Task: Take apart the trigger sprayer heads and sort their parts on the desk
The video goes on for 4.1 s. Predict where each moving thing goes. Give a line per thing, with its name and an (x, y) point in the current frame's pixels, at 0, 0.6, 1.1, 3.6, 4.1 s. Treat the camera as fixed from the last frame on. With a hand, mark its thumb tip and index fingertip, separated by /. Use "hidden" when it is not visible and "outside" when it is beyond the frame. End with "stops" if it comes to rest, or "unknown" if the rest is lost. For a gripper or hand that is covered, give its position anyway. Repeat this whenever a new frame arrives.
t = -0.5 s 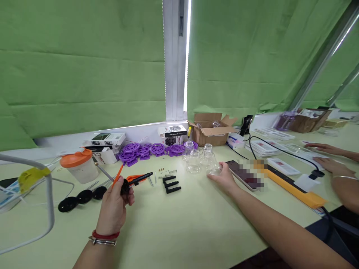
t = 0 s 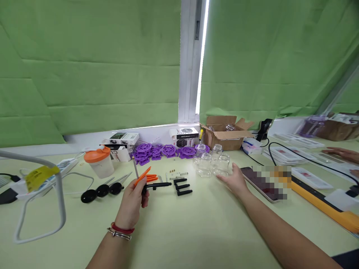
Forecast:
black sprayer cap with metal tube: (144, 188) (156, 187) (161, 180) (155, 181) (152, 184)
orange trigger lever: (142, 176) (158, 181) (167, 177) (167, 191) (161, 196)
black plastic sprayer handle: (162, 185) (170, 193) (169, 192) (154, 196) (155, 199)
left hand: (147, 179)/(148, 185) (163, 186)/(159, 185) (176, 204)/(160, 173) (154, 206)/(154, 173) (159, 208)/(151, 175)
right hand: (218, 173)/(231, 162) (170, 196)/(169, 203) (170, 192)/(168, 202) (175, 188)/(176, 198) (170, 195)/(171, 204)

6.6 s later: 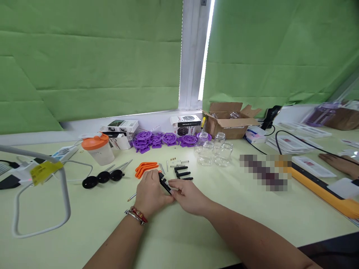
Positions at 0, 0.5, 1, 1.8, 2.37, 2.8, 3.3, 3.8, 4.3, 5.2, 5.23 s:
black sprayer cap with metal tube: (161, 177) (160, 177) (160, 177) (162, 177) (161, 176) (161, 176) (161, 175) (162, 175) (161, 176) (141, 170) (139, 169)
black plastic sprayer handle: (167, 188) (166, 187) (167, 188) (169, 189) (169, 188) (169, 188) (169, 188) (170, 188) (169, 188) (153, 175) (151, 174)
left hand: (169, 191)/(163, 175) (170, 190)/(163, 175) (170, 191)/(162, 176) (172, 192)/(163, 176) (174, 192)/(163, 174) (175, 193)/(163, 174) (174, 192)/(163, 172) (174, 192)/(163, 172) (174, 192)/(162, 173) (161, 177)/(143, 165) (158, 175)/(141, 164)
right hand: (173, 190)/(165, 187) (173, 188)/(165, 186) (173, 186)/(171, 194) (167, 185)/(169, 187) (169, 182)/(170, 187) (168, 182)/(169, 188) (169, 181)/(170, 186) (169, 184)/(171, 184) (170, 182)/(167, 188) (170, 197)/(167, 191) (168, 198)/(165, 192)

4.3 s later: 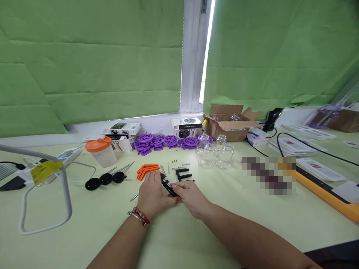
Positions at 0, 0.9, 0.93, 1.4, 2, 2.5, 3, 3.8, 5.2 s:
black sprayer cap with metal tube: (163, 178) (143, 172) (141, 171) (133, 170) (137, 170) (140, 170) (143, 169) (153, 181) (151, 183)
black plastic sprayer handle: (171, 191) (155, 177) (153, 176) (146, 174) (149, 175) (152, 177) (155, 178) (165, 186) (171, 183)
left hand: (176, 194)/(164, 175) (163, 179)/(146, 167) (160, 177)/(143, 167) (152, 174)/(136, 165) (154, 177)/(138, 164) (156, 179)/(141, 163) (161, 182)/(146, 165) (160, 183)/(161, 176) (159, 183)/(156, 186)
right hand: (172, 185)/(169, 191) (172, 199)/(169, 193) (170, 200)/(167, 194) (156, 190)/(154, 192) (167, 172)/(167, 174) (182, 166)/(181, 167) (164, 165)/(169, 174) (166, 190)/(169, 196) (171, 185)/(177, 190)

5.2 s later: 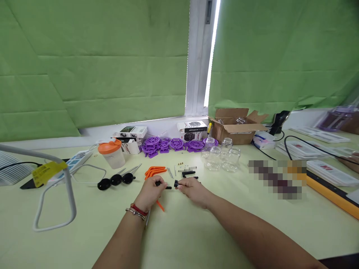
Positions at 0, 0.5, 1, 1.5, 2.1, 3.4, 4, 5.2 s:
black sprayer cap with metal tube: (159, 184) (155, 185) (150, 186) stops
orange trigger lever: (159, 205) (152, 199) (146, 194) stops
black plastic sprayer handle: (178, 184) (180, 179) (182, 180) (186, 178) (184, 179) (185, 181) hidden (201, 170)
left hand: (166, 183)/(163, 187) (167, 177)/(170, 174) (173, 179)/(178, 183) (174, 181)/(178, 183) (175, 180)/(180, 183) (184, 185)/(184, 186) (179, 184)/(181, 183) (181, 183)/(181, 186)
right hand: (178, 186)/(185, 191) (180, 184)/(178, 183) (176, 183)/(177, 185) (182, 173)/(183, 177) (184, 170)/(185, 178) (185, 170)/(189, 178) (180, 180)/(182, 184) (202, 169)/(206, 169)

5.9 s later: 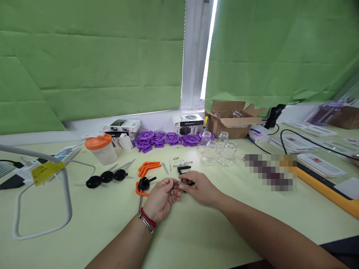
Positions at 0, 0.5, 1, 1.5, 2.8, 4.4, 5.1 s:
left hand: (175, 181)/(177, 182) (174, 180)/(173, 182) (177, 179)/(178, 177) (173, 177)/(172, 179) (178, 182)/(175, 177) (137, 164)/(132, 163) (138, 164)/(133, 163)
right hand: (182, 186)/(179, 181) (180, 182)/(177, 182) (177, 183)/(175, 185) (180, 179)/(178, 180) (189, 157)/(187, 159) (175, 173)/(173, 173) (173, 172)/(171, 174)

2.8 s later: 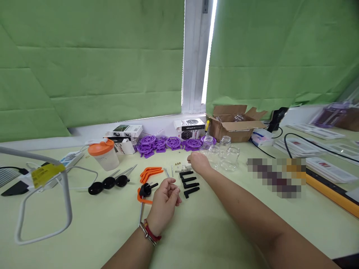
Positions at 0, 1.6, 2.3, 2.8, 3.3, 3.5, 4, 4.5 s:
black sprayer cap with metal tube: (145, 191) (145, 191) (145, 191) (145, 191) (145, 191) (145, 191) (152, 191) (167, 186)
orange trigger lever: (141, 200) (141, 200) (141, 200) (141, 200) (141, 200) (141, 200) (146, 204) (164, 200)
left hand: (180, 188)/(177, 183) (139, 170)/(134, 169) (140, 170)/(135, 168) (139, 170)/(134, 168) (135, 170)/(131, 168) (133, 171)/(131, 172) (149, 183)/(147, 189) (167, 183)/(168, 186)
right hand: (191, 162)/(189, 164) (177, 178)/(175, 179) (175, 177)/(173, 179) (183, 165)/(181, 166) (184, 161)/(182, 163) (181, 163)/(179, 165) (159, 185)/(159, 186) (176, 184)/(176, 184)

